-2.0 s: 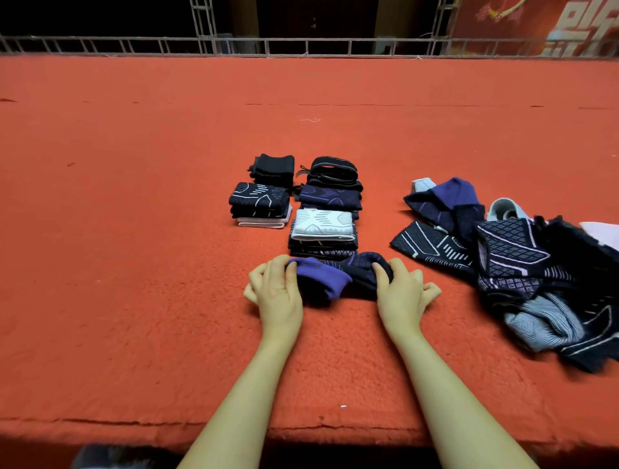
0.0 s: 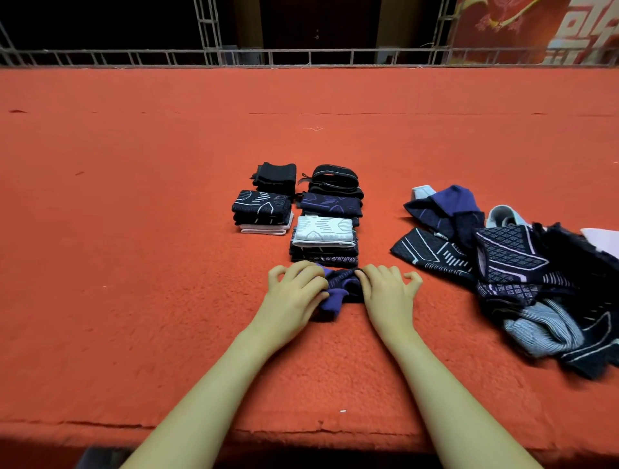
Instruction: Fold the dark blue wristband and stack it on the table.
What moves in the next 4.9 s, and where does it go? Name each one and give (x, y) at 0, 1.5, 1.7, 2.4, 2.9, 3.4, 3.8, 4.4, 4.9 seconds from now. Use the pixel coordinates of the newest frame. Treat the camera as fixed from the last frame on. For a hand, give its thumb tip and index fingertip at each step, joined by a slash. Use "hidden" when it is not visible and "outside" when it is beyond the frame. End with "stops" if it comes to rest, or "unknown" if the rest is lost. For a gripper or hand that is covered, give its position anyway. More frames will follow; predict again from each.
dark blue wristband: (339, 288) hidden (341, 288) (336, 284) (332, 281) (338, 277) (329, 271) (328, 288) (330, 274)

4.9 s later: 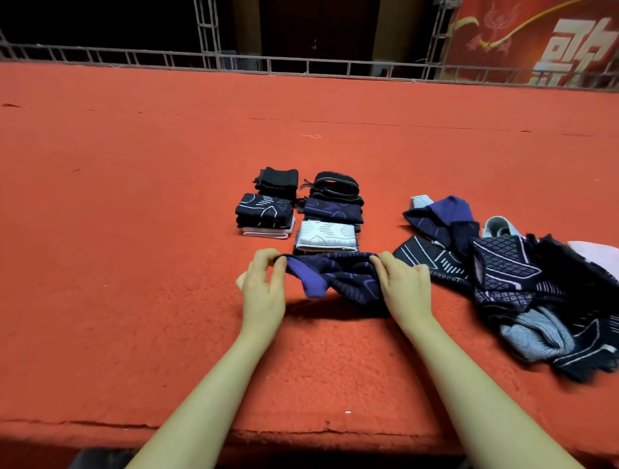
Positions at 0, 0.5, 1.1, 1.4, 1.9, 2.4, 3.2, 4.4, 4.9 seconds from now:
dark blue wristband: (336, 277) (339, 284) (344, 284) (330, 288) (336, 290) (331, 291) (329, 293) (308, 293) (305, 291)
left hand: (283, 258)/(285, 260) (284, 275)/(287, 260) (302, 282)/(301, 280) (269, 285)/(267, 293) (279, 273)/(273, 279) (321, 285)/(316, 265) (325, 292)/(316, 266) (281, 313)/(270, 284) (282, 284)/(273, 265)
right hand: (374, 257)/(379, 271) (337, 288)/(340, 279) (346, 286)/(352, 293) (348, 284)/(349, 292) (394, 277)/(397, 261) (348, 281)/(349, 258) (384, 297)/(393, 293) (312, 295)/(317, 276) (310, 303)/(315, 276)

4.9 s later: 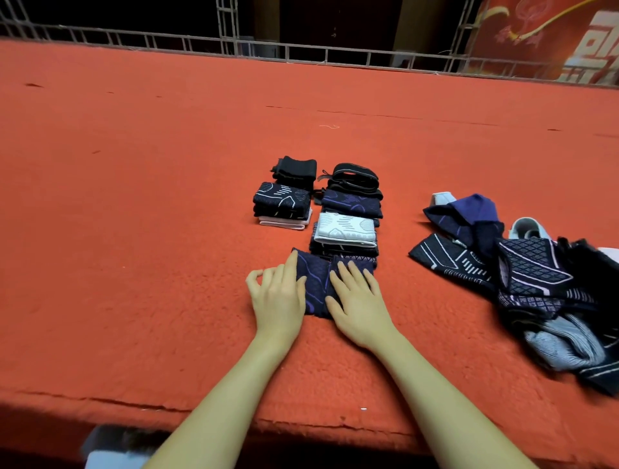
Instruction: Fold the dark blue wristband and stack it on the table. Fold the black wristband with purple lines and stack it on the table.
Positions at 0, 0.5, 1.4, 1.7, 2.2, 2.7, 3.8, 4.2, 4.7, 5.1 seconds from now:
dark blue wristband: (322, 284) (358, 288) (353, 286) (342, 271) (331, 286) (329, 289) (276, 238) (267, 234) stops
black wristband with purple lines: (534, 268) (534, 268) (534, 268) (534, 268) (534, 268) (534, 268) (534, 268) (534, 268) (534, 268) (512, 267)
left hand: (299, 276)/(291, 256) (350, 278)/(356, 261) (348, 289)/(357, 267) (340, 263)/(347, 232) (329, 298)/(322, 274) (322, 297)/(318, 286) (265, 252)/(267, 232) (293, 248)/(293, 224) (431, 274)/(433, 252) (489, 280)/(496, 260)
right hand: (328, 296)/(332, 270) (386, 273)/(379, 277) (367, 292)/(378, 290) (351, 271)/(353, 262) (340, 283)/(339, 274) (345, 291)/(342, 282) (287, 258)/(290, 243) (313, 261)/(305, 248) (473, 265)/(471, 252) (509, 294)/(522, 292)

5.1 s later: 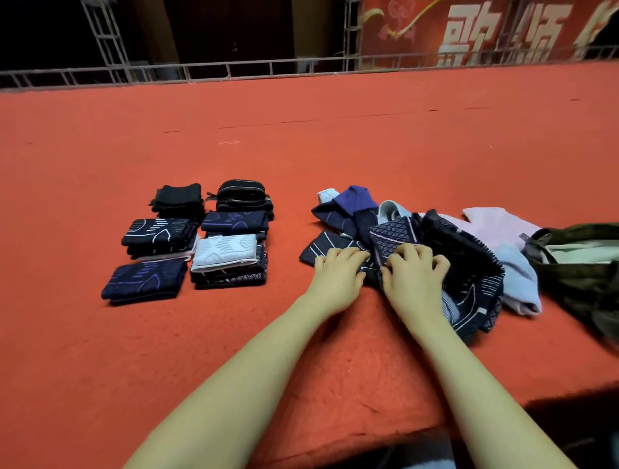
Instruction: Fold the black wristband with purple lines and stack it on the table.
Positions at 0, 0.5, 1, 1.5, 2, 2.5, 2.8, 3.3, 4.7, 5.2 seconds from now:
black wristband with purple lines: (399, 246) (358, 250) (308, 276) (255, 320) (255, 316) (249, 320) (245, 323) (218, 328) (242, 317) (244, 319)
left hand: (363, 268)/(368, 247) (343, 236)/(352, 220) (240, 277)/(243, 268) (152, 347)/(163, 341) (217, 323)/(216, 319) (260, 326)/(262, 296) (270, 323)/(276, 292) (194, 343)/(173, 325) (233, 319)/(237, 296) (236, 325)/(247, 296)
right hand: (386, 276)/(394, 271) (359, 231)/(355, 231) (255, 282)/(252, 273) (160, 367)/(172, 349) (303, 308)/(313, 297) (300, 309)/(301, 302) (286, 307)/(290, 306) (232, 320)/(233, 316) (259, 302)/(264, 313) (260, 321)/(268, 324)

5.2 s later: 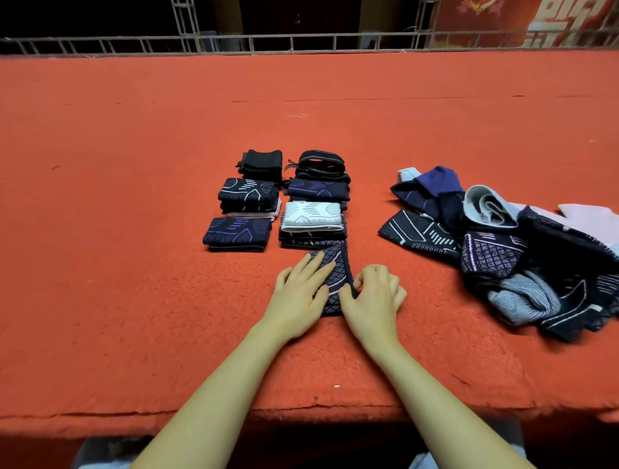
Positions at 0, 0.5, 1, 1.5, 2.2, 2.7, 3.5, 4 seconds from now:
black wristband with purple lines: (331, 278) (330, 279) (310, 253) (286, 248) (232, 217) (240, 223) stops
left hand: (324, 283)/(334, 258) (326, 269)/(333, 246) (298, 255)/(301, 248) (266, 242)/(269, 235) (217, 223)/(219, 223) (230, 253)/(228, 244) (403, 260)/(402, 240) (460, 271)/(467, 254)
right hand: (347, 283)/(355, 287) (342, 277)/(349, 275) (321, 260)/(322, 248) (293, 247)/(293, 235) (245, 223)/(242, 216) (259, 249)/(253, 230) (440, 245)/(434, 236) (467, 275)/(477, 273)

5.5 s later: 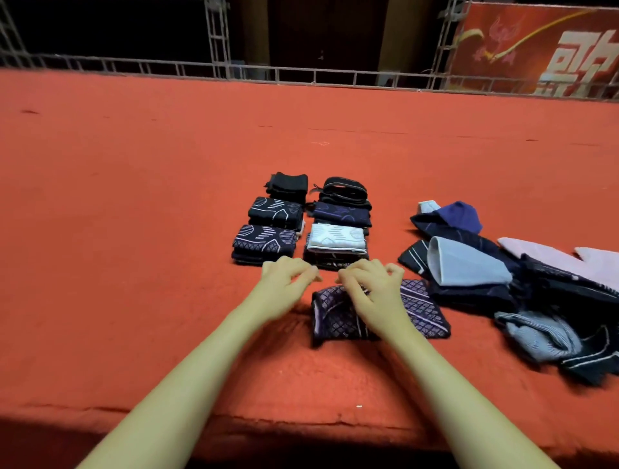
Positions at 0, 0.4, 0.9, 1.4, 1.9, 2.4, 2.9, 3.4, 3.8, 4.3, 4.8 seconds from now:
black wristband with purple lines: (380, 311) (374, 308) (337, 295) (332, 296) (333, 299) (331, 302) (317, 303) (315, 304) (318, 303) (356, 297) (347, 301)
left hand: (319, 266)/(327, 279) (341, 288)/(324, 285) (294, 291)/(286, 286) (363, 317)/(345, 281) (365, 316)/(368, 296) (373, 312)/(367, 282) (301, 301)/(281, 293) (289, 308)/(272, 303) (287, 313)/(277, 304) (359, 281)/(360, 269) (349, 302)/(363, 281)
right hand: (340, 270)/(336, 287) (364, 307)/(372, 278) (341, 300)/(341, 284) (386, 313)/(408, 315) (396, 300)/(403, 299) (392, 298)/(399, 301) (333, 301)/(341, 297) (335, 306)/(341, 277) (331, 312)/(333, 281) (389, 284)/(371, 277) (372, 301)/(374, 304)

